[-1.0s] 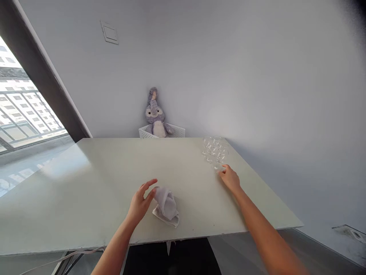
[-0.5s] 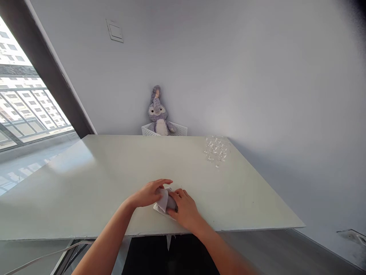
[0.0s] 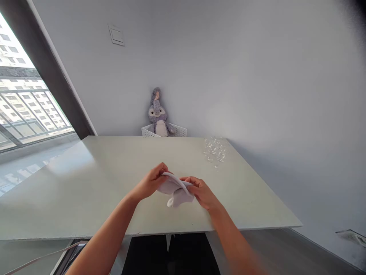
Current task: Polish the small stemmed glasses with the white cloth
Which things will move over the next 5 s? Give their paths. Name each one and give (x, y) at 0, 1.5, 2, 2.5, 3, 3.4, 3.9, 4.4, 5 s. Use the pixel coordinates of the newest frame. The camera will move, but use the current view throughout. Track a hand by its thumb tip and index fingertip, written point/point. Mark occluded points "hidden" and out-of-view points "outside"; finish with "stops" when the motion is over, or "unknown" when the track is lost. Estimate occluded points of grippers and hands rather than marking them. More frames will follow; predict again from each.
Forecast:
white cloth: (177, 190) (171, 199) (175, 185) (176, 189) (176, 192) (209, 197) (212, 197) (193, 197) (189, 198)
small clear stemmed glass: hidden hidden hidden hidden hidden hidden (209, 158) (177, 157) (155, 158)
left hand: (167, 175)/(167, 176) (155, 179)/(160, 178) (160, 164)/(164, 164) (154, 196)/(160, 197) (148, 197)/(153, 193) (147, 197)/(151, 194) (160, 200)/(166, 199) (186, 205)/(183, 205) (159, 166)/(149, 159)
right hand: (186, 187)/(184, 186) (189, 191)/(187, 196) (197, 169)/(195, 173) (192, 201)/(189, 205) (180, 211)/(173, 208) (210, 184)/(206, 180) (206, 163)/(206, 162) (174, 164)/(173, 163) (207, 159)/(211, 156)

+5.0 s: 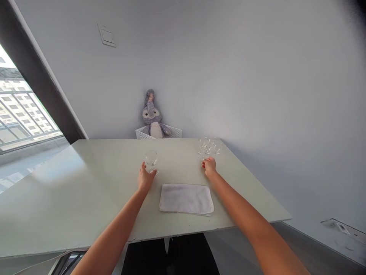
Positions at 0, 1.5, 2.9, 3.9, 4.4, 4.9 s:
small clear stemmed glass: (151, 161) (137, 156) stops
small clear stemmed glass: (205, 154) (130, 161) stops
small clear stemmed glass: hidden hidden (211, 149) (164, 159) (145, 159) (145, 161)
left hand: (155, 169)/(145, 163) (134, 168)/(130, 164) (129, 173)/(123, 165) (131, 171)/(125, 164) (131, 172)/(126, 165) (128, 172)/(123, 167)

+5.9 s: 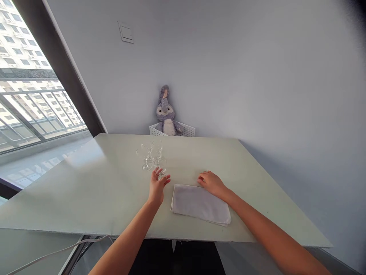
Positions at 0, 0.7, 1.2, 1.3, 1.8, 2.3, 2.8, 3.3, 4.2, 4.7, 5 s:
white cloth: (200, 204) (216, 185) (185, 183) (186, 184) (190, 187) (189, 184) (200, 187) (202, 197) (196, 190) (196, 197) (206, 173)
small clear stemmed glass: (161, 171) (178, 165) (175, 167) (176, 169) (183, 170) (183, 169) (192, 171) (191, 177) (191, 176) (189, 188) (184, 178)
left hand: (166, 176)/(160, 167) (184, 171)/(175, 159) (180, 176)/(175, 162) (180, 177)/(175, 162) (183, 178)/(186, 165) (184, 177)/(186, 166) (191, 179)/(194, 168) (194, 184)/(193, 169) (181, 182)/(188, 172) (185, 194)/(185, 194) (179, 184)/(179, 189)
right hand: (197, 180)/(198, 182) (222, 180)/(222, 173) (182, 178)/(175, 173) (181, 181)/(177, 179) (190, 171)/(185, 175) (189, 173)/(186, 175) (199, 177)/(195, 177) (198, 182)/(194, 181) (196, 179)/(194, 179) (199, 201)/(193, 203) (212, 179)/(201, 174)

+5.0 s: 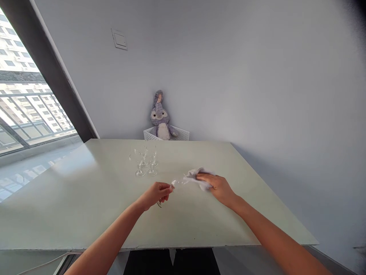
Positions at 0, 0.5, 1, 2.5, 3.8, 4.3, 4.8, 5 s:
white cloth: (200, 178) (188, 186) (181, 187) (179, 199) (179, 199) (179, 199) (190, 192) (194, 189)
small clear stemmed glass: (151, 163) (151, 163) (151, 163) (151, 163) (151, 163) (150, 163) (157, 161) (167, 162)
small clear stemmed glass: (178, 183) (184, 190) (184, 172) (161, 171) (220, 152) stops
left hand: (173, 190)/(173, 195) (179, 195)/(179, 191) (176, 184)/(178, 172) (169, 177)/(155, 165) (168, 182)/(168, 176) (141, 165)/(146, 166) (152, 162)/(155, 164) (162, 165)/(161, 163)
right hand: (205, 183)/(195, 179) (184, 178)/(184, 186) (180, 182)/(174, 179) (180, 184)/(183, 176) (215, 158)/(216, 159) (194, 182)/(192, 183) unknown

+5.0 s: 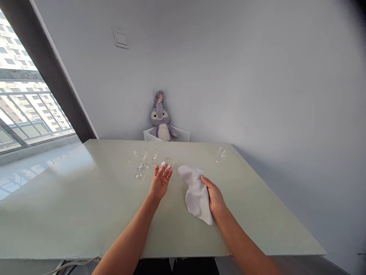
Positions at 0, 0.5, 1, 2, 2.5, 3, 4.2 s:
white cloth: (196, 193) (175, 178) (179, 185) (180, 184) (183, 182) (196, 191) (187, 171)
small clear stemmed glass: (168, 165) (169, 173) (172, 176) (172, 176) (174, 176) (187, 181) (182, 173)
left hand: (162, 168)/(162, 166) (173, 175)/(171, 169) (173, 174)/(177, 168) (173, 174)/(179, 170) (174, 175)/(178, 168) (181, 184)/(184, 181) (177, 180)/(179, 172)
right hand: (203, 176)/(199, 180) (172, 183)/(169, 177) (178, 187)/(177, 184) (175, 190)/(175, 188) (179, 189)/(177, 187) (196, 185)/(194, 187) (193, 169)/(188, 169)

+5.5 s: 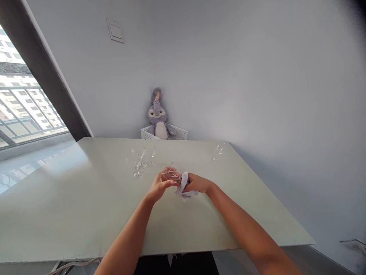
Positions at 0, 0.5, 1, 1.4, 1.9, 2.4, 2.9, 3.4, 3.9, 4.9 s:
white cloth: (185, 186) (182, 179) (183, 194) (187, 193) (187, 193) (187, 193) (181, 190) (195, 175) (177, 179) (177, 182)
small clear stemmed glass: (152, 156) (152, 156) (152, 156) (152, 156) (152, 156) (152, 156) (152, 158) (169, 160) (170, 170) (170, 174)
small clear stemmed glass: (172, 176) (164, 169) (169, 174) (207, 156) (210, 153) stops
left hand: (175, 180)/(175, 171) (170, 172)/(164, 164) (176, 178)/(169, 165) (182, 184)/(180, 174) (181, 182)/(178, 173) (170, 173)/(168, 169) (145, 159)/(149, 157) (162, 159)/(162, 159) (173, 169)/(172, 165) (172, 168)/(177, 169)
right hand: (181, 190)/(180, 190) (178, 178)/(178, 177) (174, 175)/(174, 172) (202, 158)/(200, 162) (206, 156)/(206, 158) (198, 170)/(197, 171) (183, 185)/(181, 184) (199, 168)/(195, 166) (176, 178)/(171, 173) (177, 177)/(175, 181)

